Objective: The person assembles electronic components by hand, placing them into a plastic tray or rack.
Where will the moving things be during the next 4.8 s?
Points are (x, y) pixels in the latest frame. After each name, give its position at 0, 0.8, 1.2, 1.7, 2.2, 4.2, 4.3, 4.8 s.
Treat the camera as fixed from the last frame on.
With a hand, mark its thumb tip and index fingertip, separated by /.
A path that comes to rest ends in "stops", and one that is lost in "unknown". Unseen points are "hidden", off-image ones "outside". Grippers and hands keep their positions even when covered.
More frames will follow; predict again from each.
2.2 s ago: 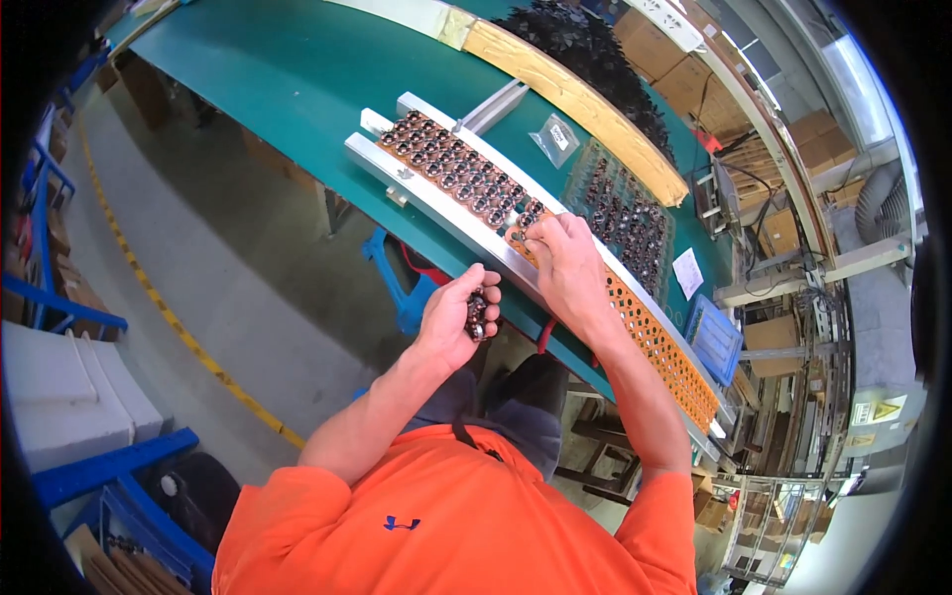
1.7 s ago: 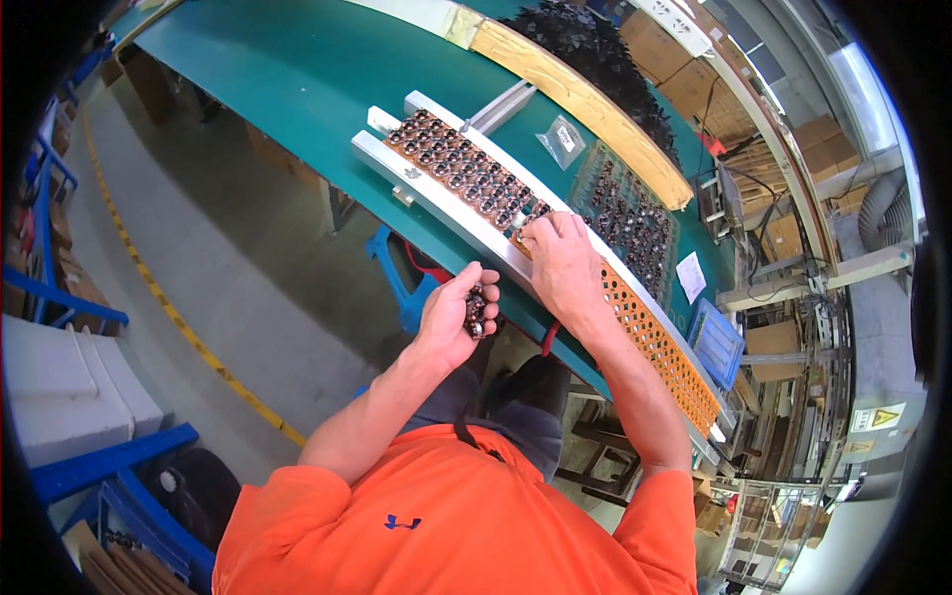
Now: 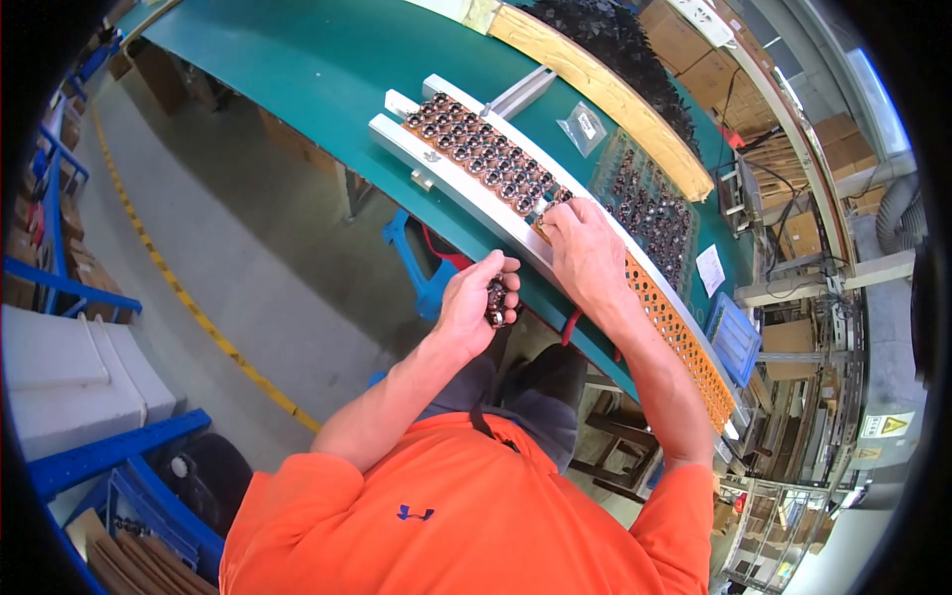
handful of small black components: hidden (528, 309) (544, 317) (513, 316) (517, 316) (506, 315) stops
small round black component: hidden hidden hidden (546, 275) (552, 286) (571, 207) (571, 208) hidden
right hand: (554, 227)/(553, 222) (566, 233)/(568, 227) (559, 296)/(554, 276) (549, 292)/(563, 254) (554, 306)/(564, 266) (583, 213)/(583, 210) (583, 214)/(583, 210) (584, 236)/(585, 224)

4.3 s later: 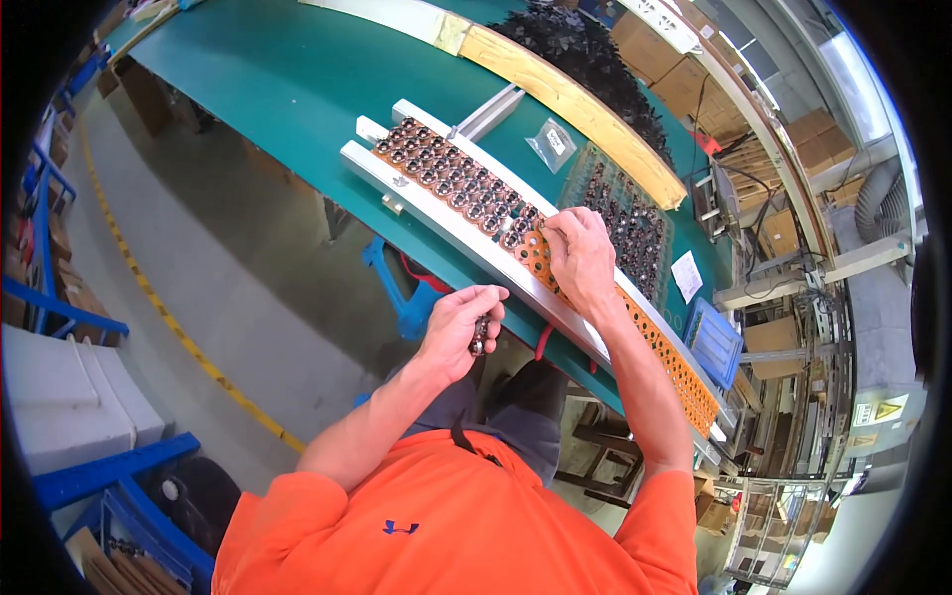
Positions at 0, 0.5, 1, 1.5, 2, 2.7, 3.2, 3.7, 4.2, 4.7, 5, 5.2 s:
handful of small black components: (479, 335) (482, 331) (494, 345) (487, 337) (486, 341) (479, 330) (479, 329) (480, 328) (486, 343) (491, 347) stops
small round black component: hidden hidden hidden (514, 301) (512, 312) (542, 236) (534, 238) (534, 238) hidden hidden hidden hidden
left hand: (494, 290)/(503, 295) (459, 264)/(518, 298) (482, 273)/(528, 317) (501, 290)/(514, 307) (504, 285)/(500, 324) (480, 276)/(491, 306) unknown
right hand: (552, 231)/(552, 228) (553, 254)/(553, 242) (507, 331)/(500, 309) (524, 315)/(524, 293) (526, 316)/(524, 310) (554, 243)/(554, 238) (548, 244)/(546, 239) (547, 243)/(545, 238) (510, 352)/(498, 331) (529, 336)/(541, 320) (538, 321)/(536, 314) (535, 316)/(532, 315)

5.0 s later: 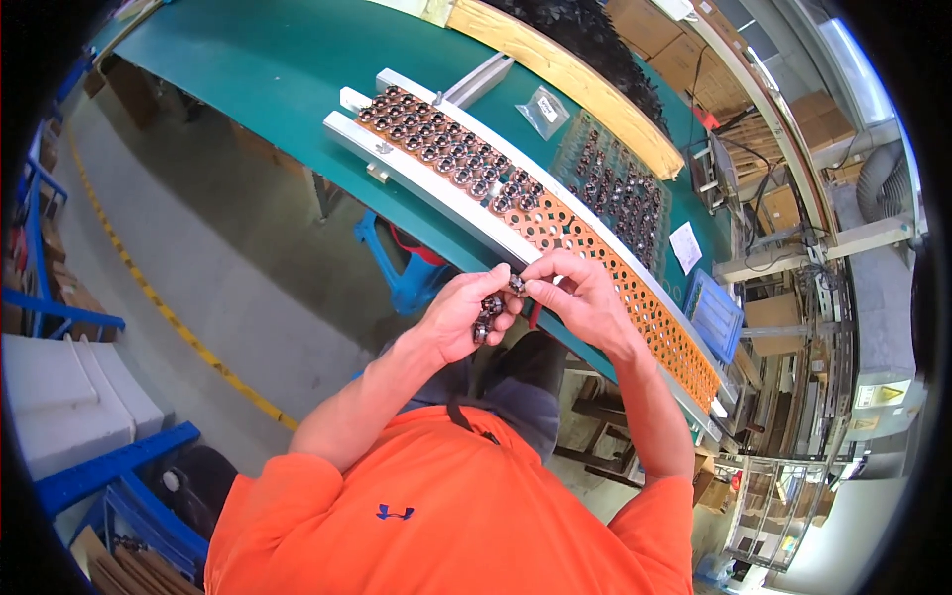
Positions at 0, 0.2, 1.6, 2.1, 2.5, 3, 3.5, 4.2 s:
handful of small black components: (486, 317) (485, 315) (469, 304) (468, 303) (471, 302) (477, 299) (492, 310) (502, 318)
small round black component: (516, 283) (513, 281) (528, 218) (514, 220) (515, 218) hidden hidden hidden
left hand: (501, 263)/(515, 290) (497, 260)/(512, 288) (469, 250)/(491, 271) (467, 249)/(489, 269) (468, 248)/(494, 268) (471, 254)/(504, 266) (488, 263)/(523, 274) (518, 276)/(529, 304)
right hand: (529, 290)/(527, 283) (526, 285)/(523, 283) (538, 221)/(538, 215) (528, 225)/(526, 219) (528, 231)/(528, 219) (494, 332)/(481, 312) (506, 337)/(514, 321) (538, 300)/(540, 293)

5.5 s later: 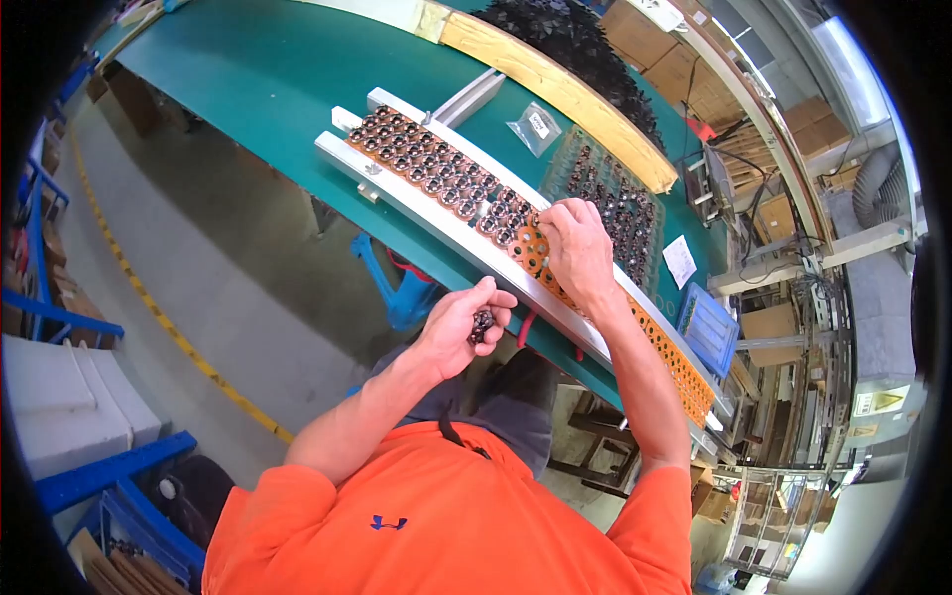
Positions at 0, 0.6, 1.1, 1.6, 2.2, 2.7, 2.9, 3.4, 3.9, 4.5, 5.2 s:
small round black component: hidden hidden hidden (518, 302) (521, 304) (547, 236) (535, 235) (527, 236) (527, 236) hidden hidden
left hand: (486, 277)/(510, 304) (477, 268)/(517, 302) (470, 266)/(524, 299) (503, 289)/(523, 320) (503, 287)/(517, 315) (491, 283)/(513, 305) unknown
right hand: (550, 227)/(549, 221) (549, 245)/(545, 234) (500, 334)/(495, 315) (528, 303)/(521, 304) (530, 304)/(525, 303) (555, 243)/(558, 238) (543, 240)/(546, 234) (539, 238)/(541, 235) (541, 249)/(541, 238) (511, 333)/(509, 318) (509, 324)/(517, 306)

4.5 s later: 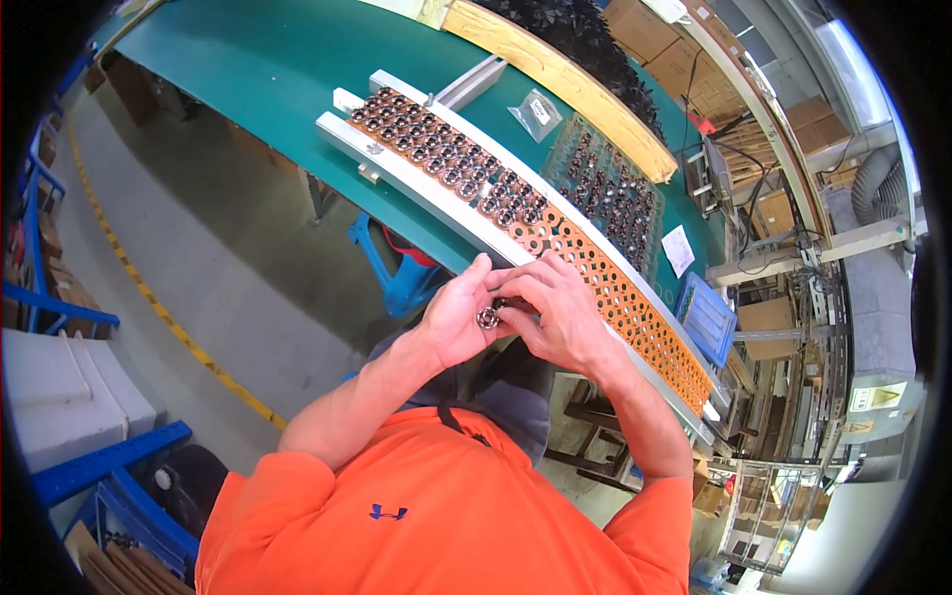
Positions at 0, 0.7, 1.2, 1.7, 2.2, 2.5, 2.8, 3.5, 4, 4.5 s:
small round black component: hidden (502, 292) (503, 293) (513, 282) (526, 233) (520, 232) (519, 233) hidden hidden hidden
small round black component: hidden (489, 311) (486, 318) (487, 313) (475, 309) (471, 307) (476, 308) (489, 312) (521, 289) (514, 293)
left hand: (478, 255)/(530, 271) (488, 272)/(517, 261) (487, 271)/(521, 273) (500, 273)/(516, 273) (477, 263)/(502, 272) (474, 261)/(499, 269) unknown
right hand: (511, 315)/(508, 300) (509, 306)/(516, 288) (514, 305)/(519, 292) (526, 287)/(528, 283) (538, 234)/(540, 232) (530, 233)/(535, 231) (530, 235)/(534, 233) (497, 323)/(493, 298) (514, 304)/(534, 281) (526, 294)/(527, 285)

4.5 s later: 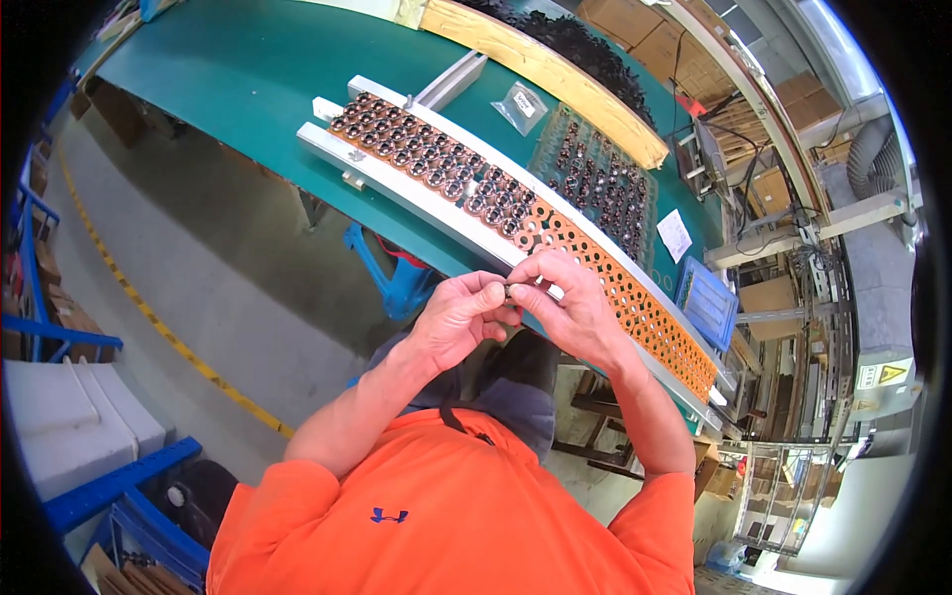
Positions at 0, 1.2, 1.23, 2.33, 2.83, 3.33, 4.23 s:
small round black component: (507, 292) (549, 211) (549, 210) hidden hidden hidden hidden
left hand: (497, 285)/(506, 287) (504, 297)/(496, 287) (503, 297)/(496, 287) (484, 288)/(481, 288) (479, 286)/(479, 286) (476, 274)/(476, 278) (487, 273)/(488, 275)
right hand: (519, 292)/(520, 283) (559, 214)/(559, 209) (558, 213)/(558, 209) (623, 194)/(640, 177) (612, 173)/(623, 166) (607, 160)/(618, 162) (608, 163)/(618, 172)

